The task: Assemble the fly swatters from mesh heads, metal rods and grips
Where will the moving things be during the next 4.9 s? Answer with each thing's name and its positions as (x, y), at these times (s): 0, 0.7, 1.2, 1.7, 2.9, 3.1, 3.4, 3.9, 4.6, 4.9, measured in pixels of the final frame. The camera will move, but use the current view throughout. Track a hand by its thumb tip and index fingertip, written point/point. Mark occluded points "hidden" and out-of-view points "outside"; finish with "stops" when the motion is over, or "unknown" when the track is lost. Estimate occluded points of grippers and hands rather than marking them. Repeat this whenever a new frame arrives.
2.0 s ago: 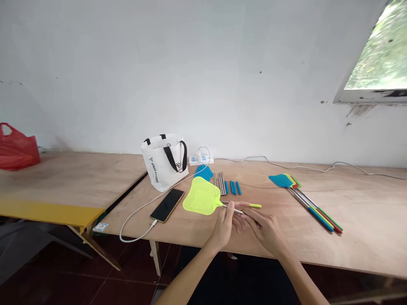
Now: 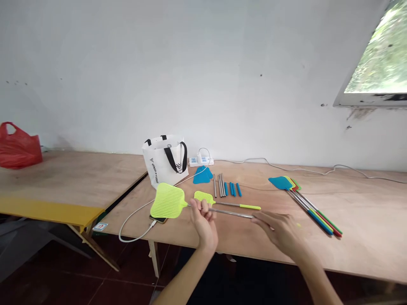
yellow-green fly swatter: (223, 212) (219, 218) (224, 212) (229, 213) (223, 222) (223, 221) (223, 218) (227, 205) (229, 201) (229, 201)
yellow-green fly swatter: (228, 204) (228, 204) (228, 204) (228, 204) (228, 204) (226, 206) (229, 201) (234, 190) (223, 200) (231, 207)
left hand: (193, 198)/(201, 215) (209, 207)/(222, 217) (222, 202)/(231, 209) (226, 203)/(237, 209) (233, 222)/(233, 221) (230, 222)/(234, 222) (232, 219)/(234, 218) (234, 207)/(235, 206) (222, 194)/(229, 201) (225, 199)/(236, 211)
right hand: (252, 221)/(250, 223) (232, 224)/(229, 225) (238, 220)/(237, 222) (242, 218)/(236, 218) (248, 212)/(243, 205) (250, 211)/(247, 210) (254, 207)/(251, 208) (261, 201)/(259, 201) (249, 210)/(244, 204) (238, 215)/(234, 215)

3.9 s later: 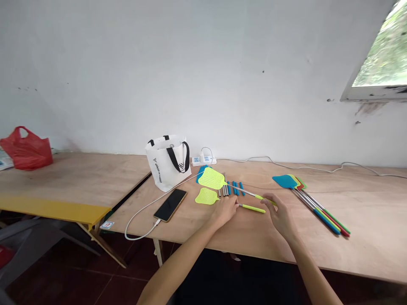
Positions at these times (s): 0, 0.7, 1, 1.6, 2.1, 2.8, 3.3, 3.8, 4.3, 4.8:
yellow-green fly swatter: (237, 188) (225, 199) (233, 206) (220, 196) (234, 212) (232, 215) (233, 215) (207, 195) (210, 198) (233, 215)
left hand: (238, 205)/(238, 204) (224, 193)/(232, 199) (228, 198)/(239, 209) (176, 181)/(185, 187) (234, 205)/(246, 211) (237, 207)/(243, 216) (231, 206)/(241, 217) (154, 178)/(163, 190) (161, 178)/(171, 185) (237, 209)/(248, 212)
right hand: (264, 199)/(263, 199) (252, 208)/(247, 203) (241, 214)/(238, 214) (276, 206)/(274, 205) (240, 217)/(236, 220) (239, 219)/(234, 214) (236, 218)/(234, 218) (274, 211)/(275, 216) (272, 214)/(273, 219) (238, 218)/(234, 221)

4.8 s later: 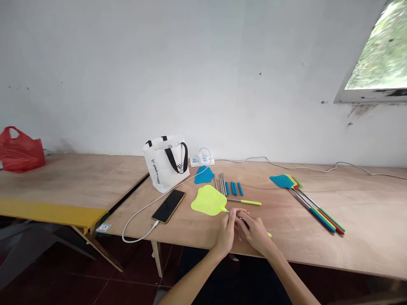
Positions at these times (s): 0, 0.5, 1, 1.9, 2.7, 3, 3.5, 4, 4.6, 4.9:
yellow-green fly swatter: (231, 214) (226, 212) (228, 211) (216, 195) (229, 211) (229, 211) (231, 207) (226, 207) stops
left hand: (235, 209)/(246, 211) (222, 204)/(229, 214) (225, 200)/(234, 207) (196, 184)/(206, 192) (231, 205)/(237, 213) (232, 205)/(235, 212) (241, 214)/(242, 216) (242, 218)/(245, 226) stops
right hand: (236, 217)/(232, 220) (239, 214)/(236, 220) (237, 216)/(233, 219) (261, 209)/(256, 210) (239, 219)/(233, 216) (240, 217)/(238, 217) (246, 214)/(246, 216) (242, 208)/(239, 207) (244, 212)/(237, 206) (245, 212)/(237, 206)

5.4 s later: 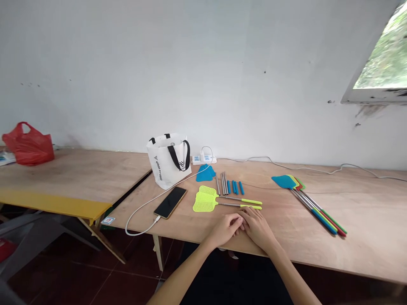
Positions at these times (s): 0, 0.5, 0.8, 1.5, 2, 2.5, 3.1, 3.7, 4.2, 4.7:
yellow-green fly swatter: (230, 198) (230, 198) (230, 198) (230, 198) (229, 201) (229, 204) (271, 187) (296, 195) (296, 199) (296, 199)
yellow-green fly swatter: (228, 205) (228, 205) (228, 205) (228, 205) (227, 207) (227, 208) (270, 189) (291, 198) stops
left hand: (245, 218)/(244, 230) (245, 219)/(245, 231) (245, 219)/(245, 231) (245, 220)/(248, 229) (245, 220)/(248, 229) (245, 220)/(248, 230) (245, 221)/(249, 229) (246, 222)/(249, 231) (229, 208)/(235, 210) (213, 183)/(212, 176)
right hand: (242, 218)/(234, 215) (242, 218)/(234, 214) (242, 218)/(234, 215) (246, 213)/(243, 205) (245, 214)/(240, 210) (245, 216)/(238, 213) (285, 202)/(279, 198) (300, 210)/(300, 205) (258, 215)/(252, 209) (255, 215)/(250, 207)

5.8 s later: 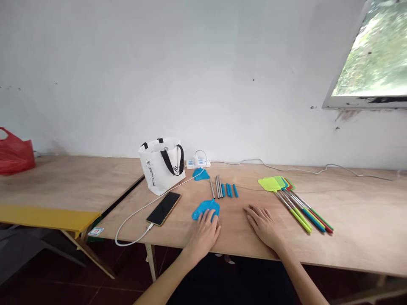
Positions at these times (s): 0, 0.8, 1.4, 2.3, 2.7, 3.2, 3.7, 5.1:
pair of blue mesh heads: (206, 210) (210, 211) (188, 203) (188, 207) stops
metal rod: (217, 187) (217, 187) (217, 187) (216, 185) (216, 201) (231, 217) stops
metal rod: (212, 188) (212, 188) (212, 188) (212, 186) (212, 200) (228, 217) (226, 220) (223, 219)
blue grip: (230, 191) (230, 191) (235, 192) (235, 192) (235, 191) (238, 192) (240, 194) (248, 207)
blue grip: (235, 191) (235, 191) (239, 190) (241, 191) (241, 191) (241, 191) (242, 192) (251, 203)
left hand: (219, 226)/(220, 218) (221, 219)/(221, 205) (197, 210)/(203, 197) (227, 198)/(222, 188) (233, 222)/(224, 205) (224, 221)/(238, 216) (225, 218)/(233, 216) (228, 218)/(227, 217)
right hand: (249, 217)/(244, 209) (240, 206)/(237, 199) (237, 202)/(233, 196) (237, 202)/(233, 198) (238, 202)/(234, 198) (239, 202)/(236, 199) (246, 202)/(241, 201) (251, 213)/(248, 209)

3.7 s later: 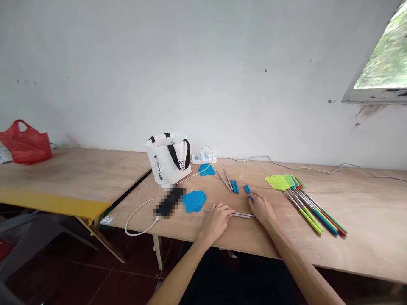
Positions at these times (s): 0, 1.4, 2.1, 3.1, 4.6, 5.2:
metal rod: (233, 213) (235, 211) (232, 203) (237, 205) (209, 209) (209, 209)
blue grip: (247, 191) (255, 204) (247, 208) (260, 202) (244, 213) (244, 213)
blue grip: (249, 189) (258, 200) (262, 202) (262, 202) (259, 206) (257, 209)
left hand: (231, 213)/(239, 212) (233, 213)/(232, 213) (227, 206)/(228, 206) (231, 206)/(233, 207) (233, 210)/(234, 211) (235, 212)/(237, 214)
right hand: (252, 199)/(247, 197) (257, 210)/(254, 205) (256, 208)/(256, 210) (272, 199)/(272, 200) (268, 203)/(260, 199) (265, 204)/(257, 201)

